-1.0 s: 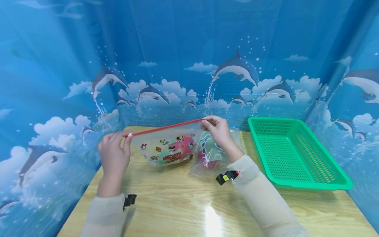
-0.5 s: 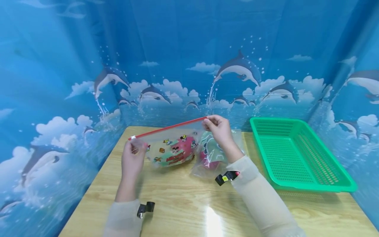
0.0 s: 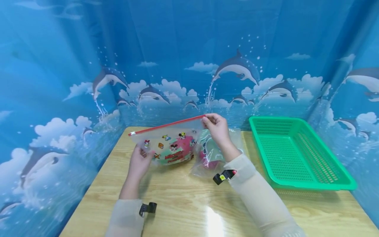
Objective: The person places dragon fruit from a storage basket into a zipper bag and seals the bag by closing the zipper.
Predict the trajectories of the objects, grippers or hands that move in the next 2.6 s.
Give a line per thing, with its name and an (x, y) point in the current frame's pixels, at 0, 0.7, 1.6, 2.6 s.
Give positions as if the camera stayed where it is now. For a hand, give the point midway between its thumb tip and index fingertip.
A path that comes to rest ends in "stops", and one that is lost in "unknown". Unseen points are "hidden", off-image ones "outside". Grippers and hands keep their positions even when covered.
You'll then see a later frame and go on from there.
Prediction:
cartoon-printed zipper bag with dragon fruit: (170, 143) (169, 143) (169, 147) (180, 145)
left hand: (149, 146) (152, 147) (150, 141) (156, 143)
right hand: (202, 117) (192, 134) (191, 143) (200, 138)

